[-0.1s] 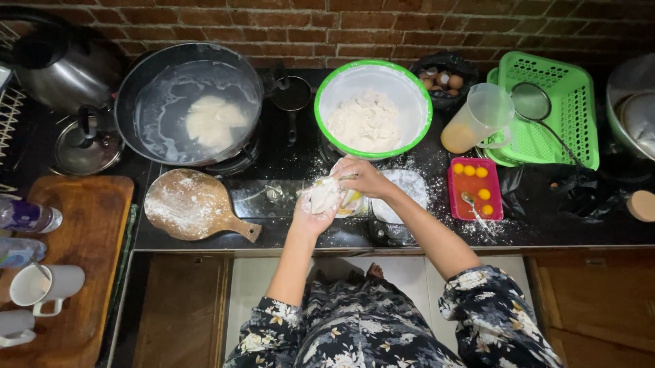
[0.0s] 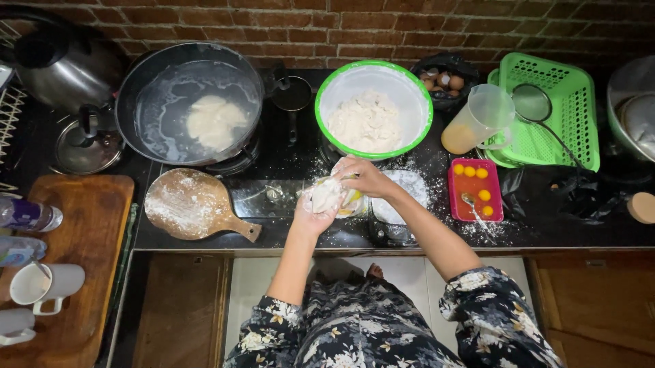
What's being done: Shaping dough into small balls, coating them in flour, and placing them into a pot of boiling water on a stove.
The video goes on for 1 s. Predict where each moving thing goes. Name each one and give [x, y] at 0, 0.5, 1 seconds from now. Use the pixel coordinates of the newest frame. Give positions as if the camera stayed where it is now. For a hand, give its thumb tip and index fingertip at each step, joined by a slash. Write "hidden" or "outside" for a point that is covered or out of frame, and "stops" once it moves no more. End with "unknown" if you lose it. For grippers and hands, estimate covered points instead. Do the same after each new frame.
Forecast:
right hand: [338, 185]/[333, 179] [334, 195]/[329, 189] [331, 197]/[327, 192]

